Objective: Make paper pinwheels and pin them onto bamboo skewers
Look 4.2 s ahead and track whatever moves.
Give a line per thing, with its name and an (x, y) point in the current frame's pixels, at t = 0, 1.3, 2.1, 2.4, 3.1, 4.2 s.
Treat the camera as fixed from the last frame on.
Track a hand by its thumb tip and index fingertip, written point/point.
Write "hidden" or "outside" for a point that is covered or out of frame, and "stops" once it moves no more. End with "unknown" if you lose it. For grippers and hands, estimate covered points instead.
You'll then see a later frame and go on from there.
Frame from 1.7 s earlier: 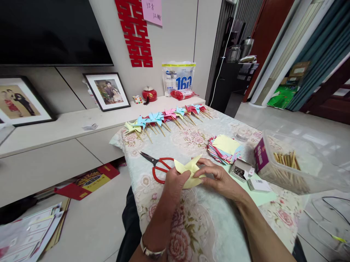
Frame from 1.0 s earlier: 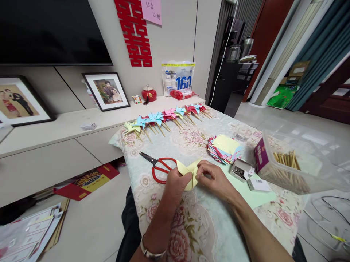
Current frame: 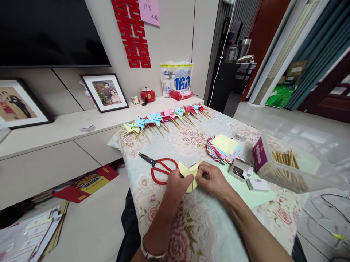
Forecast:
left hand: (193, 176)/(191, 175) (196, 175)/(196, 171) (197, 176)/(195, 173) (194, 173)/(193, 172) (194, 174)/(193, 172) (190, 169)/(190, 168)
right hand: (200, 177)/(200, 181) (196, 174)/(196, 155) (197, 175)/(196, 153) (215, 160)/(213, 158) (241, 169)/(239, 172) (207, 161)/(210, 163)

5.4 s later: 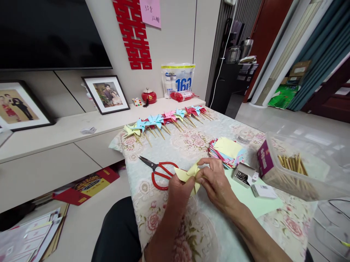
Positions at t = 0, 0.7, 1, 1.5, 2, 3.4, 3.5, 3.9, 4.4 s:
right hand: (200, 175)/(198, 181) (199, 174)/(198, 180) (199, 175)/(199, 182) (199, 176)/(200, 182) (198, 175)/(199, 180) (197, 175)/(194, 169) (196, 175)/(195, 160) stops

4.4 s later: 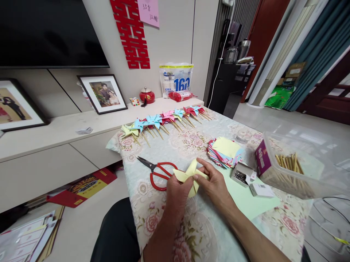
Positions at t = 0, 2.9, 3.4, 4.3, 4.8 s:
yellow paper pinwheel: (190, 175) (193, 177) (193, 176) (183, 171) (184, 170)
bamboo skewer: hidden hidden hidden (203, 196) (190, 193)
left hand: (195, 177)/(190, 179) (196, 178)/(193, 175) (196, 177)/(192, 175) (187, 171)/(186, 168) (188, 169)/(184, 167)
right hand: (195, 174)/(195, 160) (284, 150)/(297, 162) (289, 150)/(299, 160) (190, 185)/(191, 181) unknown

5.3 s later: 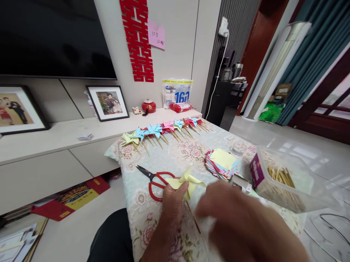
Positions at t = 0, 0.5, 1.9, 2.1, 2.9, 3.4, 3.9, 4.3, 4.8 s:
yellow paper pinwheel: (187, 181) (189, 183) (190, 213) (191, 212) (198, 193) stops
bamboo skewer: (192, 215) (189, 218) (186, 188) (184, 191) (189, 182) (192, 184) stops
left hand: (189, 181)/(186, 178) (192, 186)/(189, 181) (181, 178)/(182, 174) (182, 180)/(182, 176) (191, 184)/(189, 181) (191, 185)/(192, 184) stops
right hand: (217, 221)/(204, 205) (192, 188)/(192, 187) (192, 214)/(191, 210) (194, 213)/(192, 208) (197, 188)/(196, 191) (197, 185)/(195, 187) stops

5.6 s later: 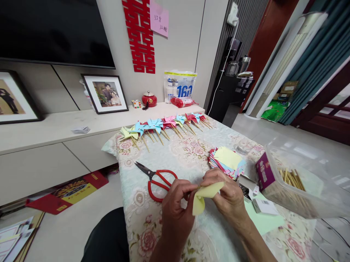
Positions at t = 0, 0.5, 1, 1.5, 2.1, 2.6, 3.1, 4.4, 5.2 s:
yellow paper pinwheel: (204, 194) (206, 194) (201, 186) (196, 181) (197, 181) (203, 186) (205, 186) (189, 176) (171, 168)
bamboo skewer: hidden hidden hidden (191, 220) (191, 220) hidden hidden (191, 209) (185, 192)
small metal thumbtack: hidden hidden (201, 182) (195, 178) (196, 179) hidden hidden (188, 174) (171, 167)
left hand: (195, 193)/(200, 190) (197, 193)/(202, 192) (201, 190)/(199, 187) (199, 192)/(198, 181) (200, 191)/(196, 183) (201, 194)/(198, 185) (202, 194)/(200, 186) (194, 185)/(191, 176) (179, 178)/(173, 173)
right hand: (206, 186)/(200, 186) (206, 185)/(202, 189) (206, 182)/(204, 175) (208, 176)/(203, 168) (211, 175)/(204, 167) (202, 180)/(206, 178) (203, 179)/(205, 183) (199, 177)/(199, 186) (184, 206)/(189, 205)

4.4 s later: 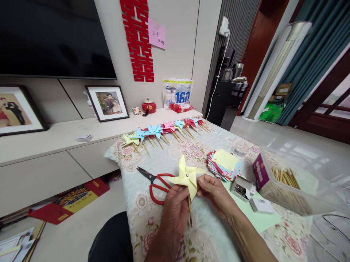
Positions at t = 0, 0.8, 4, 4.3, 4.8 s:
yellow paper pinwheel: (187, 177) (171, 171) (201, 121) stops
bamboo skewer: (190, 207) (184, 193) (206, 128) stops
small metal thumbtack: (187, 175) (171, 170) hidden hidden hidden
left hand: (193, 186)/(190, 178) (179, 180)/(173, 176) unknown
right hand: (197, 178)/(198, 187) (184, 207)/(189, 206) (174, 152)/(169, 151) (182, 211)/(175, 214) (235, 163)/(228, 159)

